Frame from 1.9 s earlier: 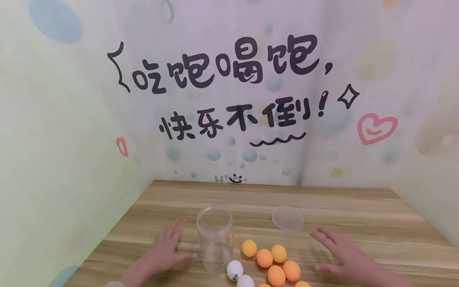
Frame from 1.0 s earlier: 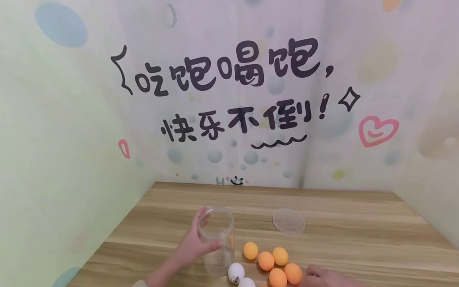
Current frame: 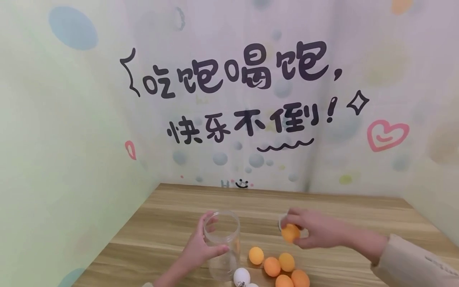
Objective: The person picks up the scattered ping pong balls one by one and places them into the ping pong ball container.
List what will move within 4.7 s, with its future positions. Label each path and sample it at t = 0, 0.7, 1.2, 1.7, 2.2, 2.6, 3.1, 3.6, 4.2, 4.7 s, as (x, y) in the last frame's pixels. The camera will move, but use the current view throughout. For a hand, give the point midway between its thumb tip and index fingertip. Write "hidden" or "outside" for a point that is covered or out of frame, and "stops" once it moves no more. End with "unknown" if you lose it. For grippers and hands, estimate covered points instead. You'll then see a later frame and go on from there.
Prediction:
yellow-orange ping pong ball: (290, 233) (232, 217) (225, 247) stops
orange ping pong ball: (300, 279) (300, 279) (300, 279) (300, 279) (306, 280) (307, 278) (284, 231) (244, 211) (225, 223) (223, 266)
right hand: (287, 236) (231, 220) (240, 217) (281, 251) (300, 283) (303, 279) (282, 232) (243, 211) (224, 225) (226, 222)

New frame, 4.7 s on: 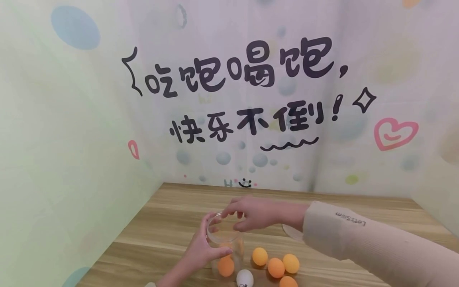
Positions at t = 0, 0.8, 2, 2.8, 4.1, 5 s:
yellow-orange ping pong ball: (290, 263) (290, 263) (282, 236) (233, 215) (235, 253) (235, 253)
right hand: (229, 223) (283, 250) (278, 239) (232, 218) (257, 223) (271, 265)

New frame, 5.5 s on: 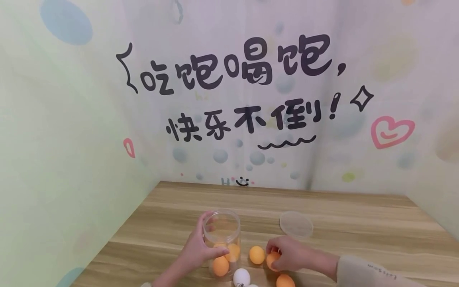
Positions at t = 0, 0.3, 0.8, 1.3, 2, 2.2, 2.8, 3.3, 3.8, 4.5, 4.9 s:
orange ping pong ball: (273, 261) (271, 238) (238, 203) (216, 248) stops
yellow-orange ping pong ball: (257, 255) (257, 255) (257, 255) (257, 255) (257, 255) (257, 255) (256, 255) (259, 239) (246, 209) (229, 252) (229, 252)
right hand: (271, 260) (267, 239) (235, 205) (225, 213) (251, 215) (253, 232) (253, 257) (255, 241) (243, 211) (229, 214) (237, 212)

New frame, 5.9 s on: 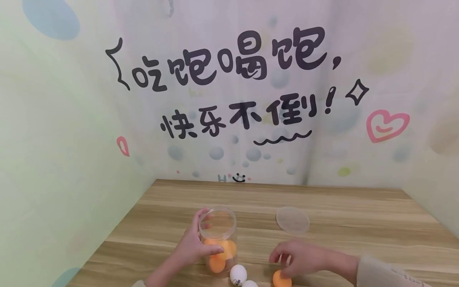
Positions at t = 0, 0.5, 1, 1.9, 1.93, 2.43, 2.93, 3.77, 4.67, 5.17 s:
orange ping pong ball: (282, 279) (278, 275) (270, 247) (228, 210) (227, 211) (223, 233) stops
right hand: (275, 268) (275, 276) (267, 249) (226, 211) (226, 211) (234, 209) (262, 238) outside outside (282, 279)

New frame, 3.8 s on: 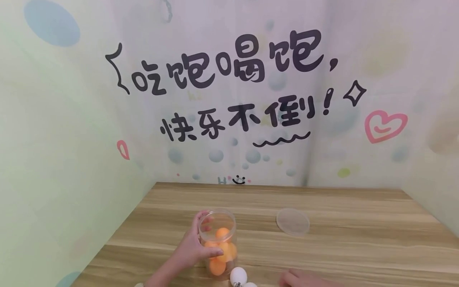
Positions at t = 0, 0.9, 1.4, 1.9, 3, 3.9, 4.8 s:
white ping pong ball: hidden hidden (287, 277) (274, 249) (234, 216) (210, 234) (210, 234)
right hand: outside outside (281, 280) (270, 251) (231, 217) (233, 220) outside

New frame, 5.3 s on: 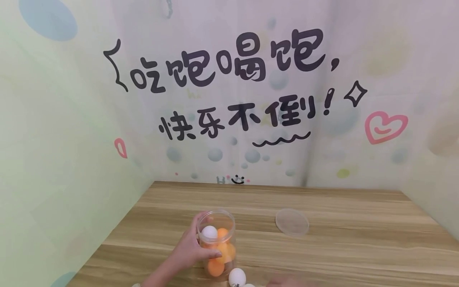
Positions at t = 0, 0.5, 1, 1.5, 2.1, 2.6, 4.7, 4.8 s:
orange ping pong ball: hidden hidden (270, 275) (255, 232) (229, 210) (224, 236) stops
right hand: outside outside (265, 280) (251, 235) (226, 211) (224, 215) outside outside

